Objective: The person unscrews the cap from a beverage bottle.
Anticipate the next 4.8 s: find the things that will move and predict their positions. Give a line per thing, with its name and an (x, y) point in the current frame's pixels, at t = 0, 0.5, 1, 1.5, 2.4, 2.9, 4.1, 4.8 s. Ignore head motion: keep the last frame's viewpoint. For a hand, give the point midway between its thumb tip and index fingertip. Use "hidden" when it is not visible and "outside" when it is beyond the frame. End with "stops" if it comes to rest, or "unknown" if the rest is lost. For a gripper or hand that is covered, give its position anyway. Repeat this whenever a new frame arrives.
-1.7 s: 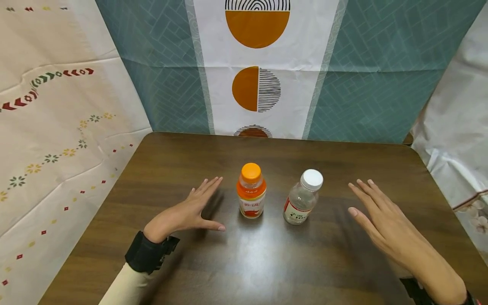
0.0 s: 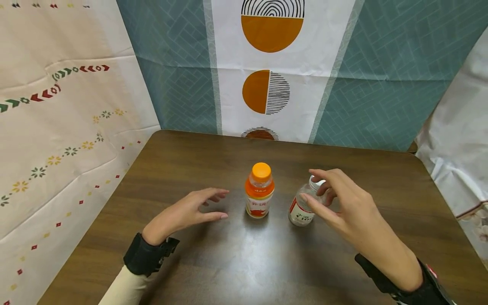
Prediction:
orange-labeled beverage bottle: (259, 194) (259, 194) (258, 195) (257, 200) (246, 213) (246, 211) (246, 230) (250, 230)
orange bottle cap: (261, 171) (261, 171) (260, 173) (260, 176) (259, 191) (271, 187) (271, 206) (277, 208)
left hand: (224, 205) (225, 207) (225, 207) (226, 205) (246, 218) (243, 217) (244, 238) (249, 237)
right hand: (305, 186) (267, 172) (256, 179) (256, 183) (254, 200) (265, 190) (267, 214) (271, 215)

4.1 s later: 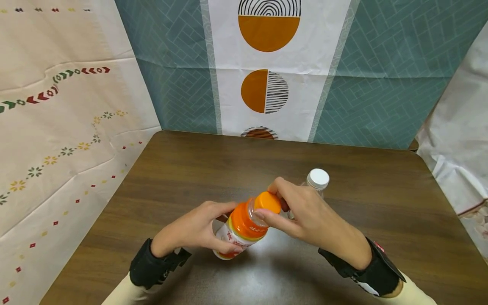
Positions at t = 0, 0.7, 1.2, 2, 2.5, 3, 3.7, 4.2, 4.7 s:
orange-labeled beverage bottle: (244, 228) (248, 228) (249, 212) (247, 208) (250, 209) (249, 228) (250, 233) (249, 226) (247, 218)
orange bottle cap: (268, 203) (273, 205) (275, 185) (274, 185) (276, 187) (273, 204) (276, 211) (276, 204) (276, 194)
left hand: (241, 235) (246, 234) (245, 219) (244, 214) (246, 215) (247, 233) (247, 239) (247, 232) (245, 223)
right hand: (262, 210) (267, 210) (274, 186) (270, 186) (271, 190) (266, 207) (268, 215) (272, 199) (269, 197)

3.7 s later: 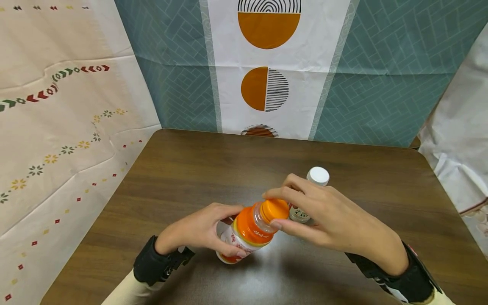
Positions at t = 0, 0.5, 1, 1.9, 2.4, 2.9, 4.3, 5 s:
orange-labeled beverage bottle: (249, 232) (248, 225) (247, 216) (248, 220) (248, 220) (245, 217) (241, 212) (241, 211)
orange bottle cap: (275, 210) (275, 204) (275, 195) (274, 199) (280, 198) (338, 192) (356, 221) (356, 222)
left hand: (246, 238) (246, 231) (244, 222) (245, 227) (245, 228) (243, 226) (241, 217) (241, 217)
right hand: (267, 214) (270, 198) (268, 196) (269, 203) (278, 200) (333, 193) (351, 222) (349, 222)

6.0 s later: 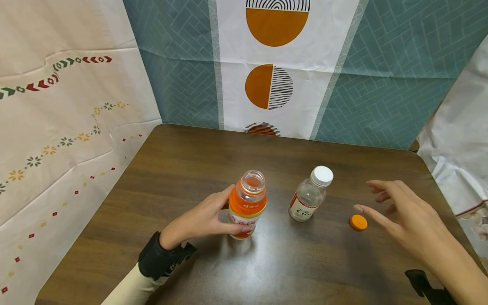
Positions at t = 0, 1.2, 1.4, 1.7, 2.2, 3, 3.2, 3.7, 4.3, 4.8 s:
orange-labeled beverage bottle: (246, 206) (265, 212) (266, 212) (270, 213) (288, 221) (368, 220) (384, 202) (375, 175) stops
left hand: (247, 212) (260, 216) (263, 216) (266, 219) (266, 219) (261, 211) unknown
right hand: (360, 198) (262, 215) (261, 216) (262, 215) (280, 219) (361, 222) (377, 203) (375, 175) stops

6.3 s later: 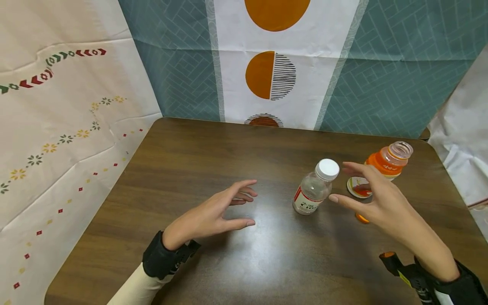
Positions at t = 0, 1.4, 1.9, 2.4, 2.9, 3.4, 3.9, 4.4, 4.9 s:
clear bottle with red and white label: (313, 191) (310, 192) (298, 195) (280, 202) (259, 207) (255, 209) (255, 211) (258, 210) (258, 216)
white bottle cap: (327, 169) (327, 170) (318, 173) (301, 180) (281, 187) (281, 184) (284, 186) (293, 184) (294, 191)
left hand: (253, 202) (255, 203) (257, 204) (258, 209) (260, 216) (256, 220) stops
right hand: (337, 182) (309, 187) (294, 190) (279, 199) (258, 207) (273, 196) (279, 194) (289, 186) (290, 194)

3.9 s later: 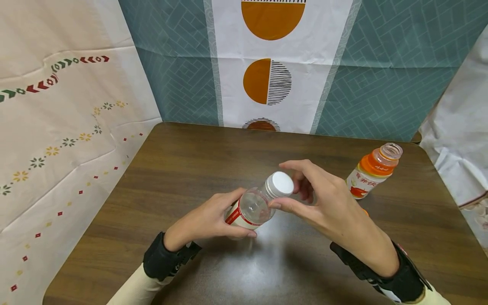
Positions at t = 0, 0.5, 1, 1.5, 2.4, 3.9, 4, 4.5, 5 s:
clear bottle with red and white label: (252, 209) (255, 208) (255, 213) (255, 221) (255, 225) (255, 211) (255, 213) (257, 218) (257, 218)
white bottle cap: (280, 185) (288, 182) (289, 188) (288, 195) (288, 199) (288, 185) (289, 187) (292, 194) (291, 197)
left hand: (253, 218) (252, 218) (253, 221) (251, 232) (253, 236) (254, 222) (254, 224) (255, 229) (255, 229)
right hand: (274, 190) (284, 184) (285, 191) (284, 199) (289, 195) (282, 187) (282, 190) (284, 200) (288, 196)

